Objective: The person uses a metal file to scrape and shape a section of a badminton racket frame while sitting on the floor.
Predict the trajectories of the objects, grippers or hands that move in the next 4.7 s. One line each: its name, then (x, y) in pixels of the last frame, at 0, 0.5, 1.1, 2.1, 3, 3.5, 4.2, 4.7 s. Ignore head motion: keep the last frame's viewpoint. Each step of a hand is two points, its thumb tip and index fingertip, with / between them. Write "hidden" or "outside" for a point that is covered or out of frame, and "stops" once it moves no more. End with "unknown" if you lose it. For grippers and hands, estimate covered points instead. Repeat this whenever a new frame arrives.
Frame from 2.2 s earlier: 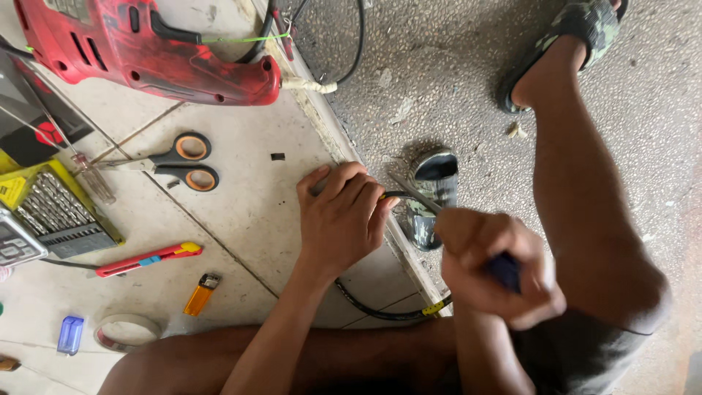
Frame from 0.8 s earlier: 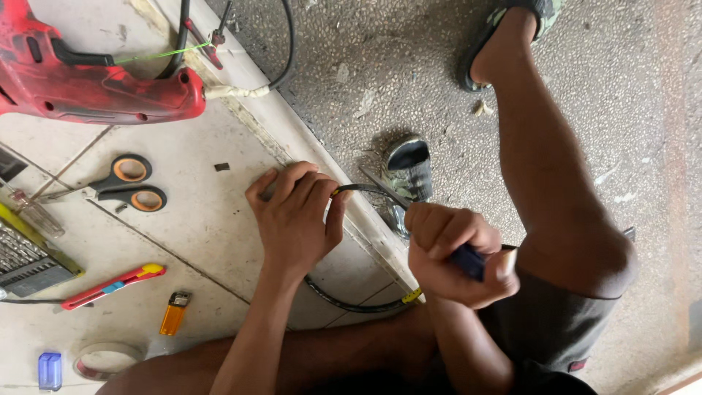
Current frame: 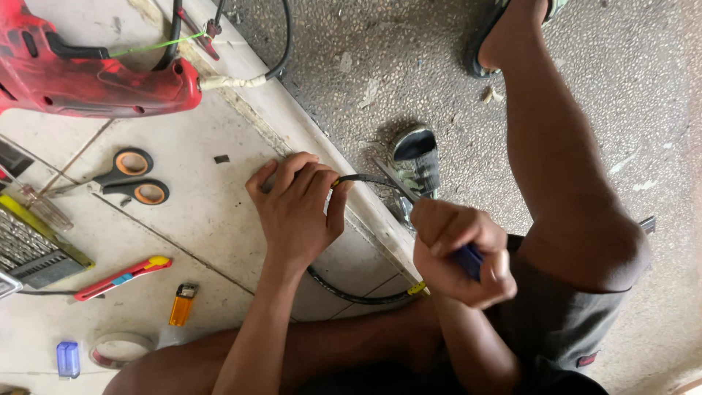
black and yellow badminton racket: (417, 289) (415, 290) (409, 323) (367, 294) (340, 190) (340, 173) (350, 167) (347, 154)
metal file with blue handle: (412, 199) (421, 206) (497, 149) (403, 173) (510, 237) (420, 297) (458, 305) (351, 246)
left hand: (344, 175)/(336, 189) (343, 175)/(337, 188) (333, 218)/(327, 220) outside (306, 345)/(262, 332) (320, 324)/(286, 339) (326, 318)/(287, 336) (336, 313)/(300, 327)
right hand: (497, 264)/(443, 254) (510, 293)/(453, 260) (519, 122)/(509, 139) (444, 274)/(429, 256) (542, 375)/(477, 285) (442, 353)/(439, 333) (463, 376)/(474, 353) (388, 313)/(365, 278)

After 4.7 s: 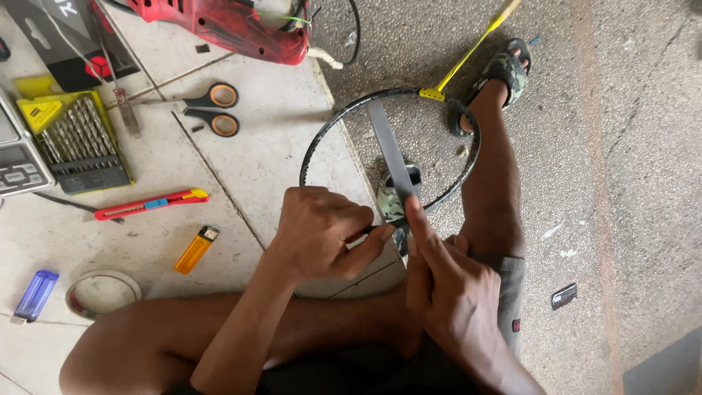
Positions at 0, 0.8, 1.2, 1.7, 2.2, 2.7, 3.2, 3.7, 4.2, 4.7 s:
black and yellow badminton racket: (432, 94) (434, 87) (444, 95) (433, 96) (430, 89) (429, 82) (430, 96) (434, 77) (461, 63) (464, 64)
metal file with blue handle: (401, 181) (394, 180) (388, 99) (387, 139) (416, 209) (458, 184) (404, 199) (530, 119) (551, 126) (545, 128)
left hand: (390, 224)/(349, 243) (329, 150)/(294, 194) (334, 142)/(308, 205) (361, 173)/(337, 208) (354, 175)/(322, 211) (378, 199)/(338, 222) (393, 230)/(358, 235) (386, 228)/(355, 233) (399, 218)/(406, 214) (395, 209)/(396, 215)
right hand: (418, 246)/(413, 202) (411, 222)/(409, 202) (411, 187)/(399, 150) (408, 208)/(404, 170) (439, 264)/(435, 238) (459, 252)/(474, 220) (421, 254)/(415, 221) (457, 153)/(482, 162) (467, 156)/(485, 164) (469, 156)/(482, 165)

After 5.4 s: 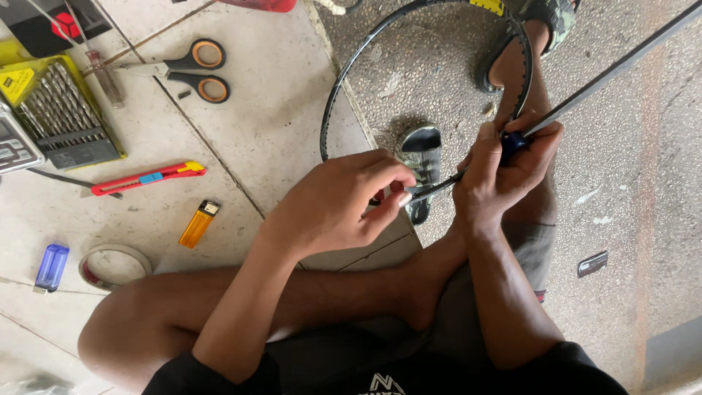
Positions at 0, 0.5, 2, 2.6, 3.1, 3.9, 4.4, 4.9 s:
black and yellow badminton racket: (487, 4) (496, 9) outside outside outside outside (698, 384) outside
metal file with blue handle: (592, 86) (588, 93) outside outside outside outside outside outside
left hand: (401, 195)/(408, 189) (404, 197)/(401, 198) outside outside outside (620, 355)/(580, 327) (619, 394)/(576, 360) (657, 389)/(612, 350)
right hand: (494, 127)/(510, 134) (490, 132)/(508, 140) outside outside outside outside outside outside

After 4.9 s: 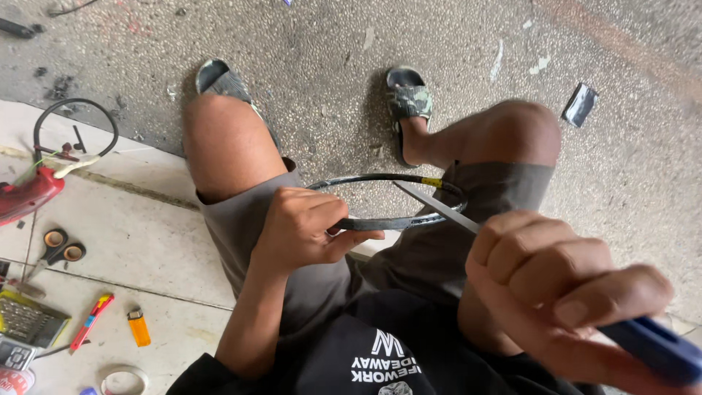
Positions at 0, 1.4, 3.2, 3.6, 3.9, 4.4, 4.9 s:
black and yellow badminton racket: (431, 182) (401, 179) (372, 183) (371, 184) (370, 183) (374, 181) (384, 179)
metal file with blue handle: (472, 225) (423, 262) (346, 253) (369, 267) (391, 279) (365, 248) (391, 276)
left hand: (382, 233)/(322, 232) (358, 242)/(327, 251) (355, 247)/(329, 248) (354, 247)/(327, 250) (353, 246)/(325, 250) (352, 246)/(327, 249) (350, 245)/(321, 251)
right hand: (676, 393)/(577, 313) (417, 343)/(526, 371) (365, 319)/(403, 343) (405, 356)/(449, 354) (425, 376)/(466, 369) (367, 307)/(439, 345) (435, 364)/(466, 377)

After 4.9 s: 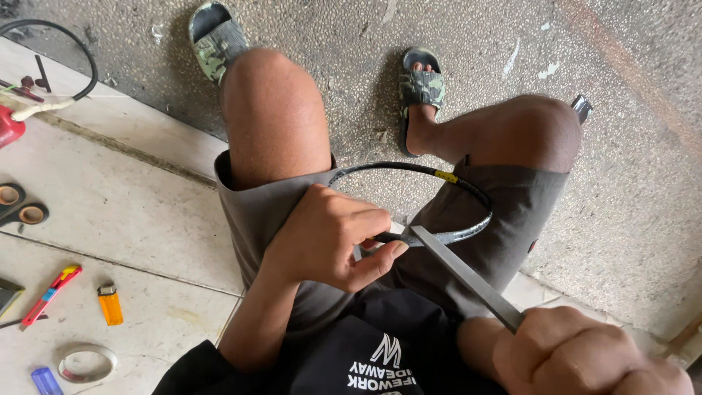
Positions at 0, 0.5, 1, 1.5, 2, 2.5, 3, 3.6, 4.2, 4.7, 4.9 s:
black and yellow badminton racket: (445, 176) (451, 181) (457, 184) (460, 184) (457, 179) (455, 180) (442, 183) (432, 186) stops
metal file with blue handle: (488, 295) (472, 267) (516, 297) (519, 283) (508, 271) (514, 292) (450, 261) (432, 262) (428, 264) (451, 287) (439, 275)
right hand: outside outside/(600, 394) outside outside outside outside outside/(550, 373) (438, 331)/(515, 377) (436, 330)/(543, 393) (542, 368)/(529, 394) (463, 359)/outside

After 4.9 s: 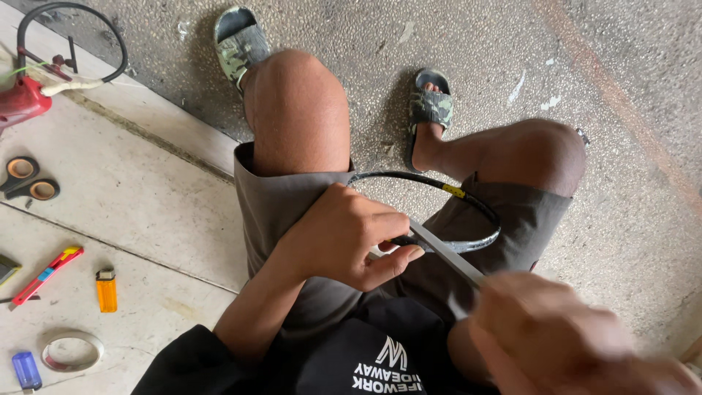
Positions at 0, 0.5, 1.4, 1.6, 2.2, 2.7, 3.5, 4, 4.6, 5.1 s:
black and yellow badminton racket: (453, 191) (458, 192) (476, 191) (478, 191) (479, 188) (477, 187) (462, 190) stops
metal file with blue handle: (466, 270) (485, 282) (536, 293) (534, 281) (530, 265) (514, 271) (498, 291) (464, 260) (458, 257) (493, 292)
right hand: (488, 351)/(568, 389) (541, 385)/outside outside outside outside/(648, 382) outside/(592, 392) outside (504, 354)/(558, 378) (466, 333)/(561, 378) (530, 382)/outside

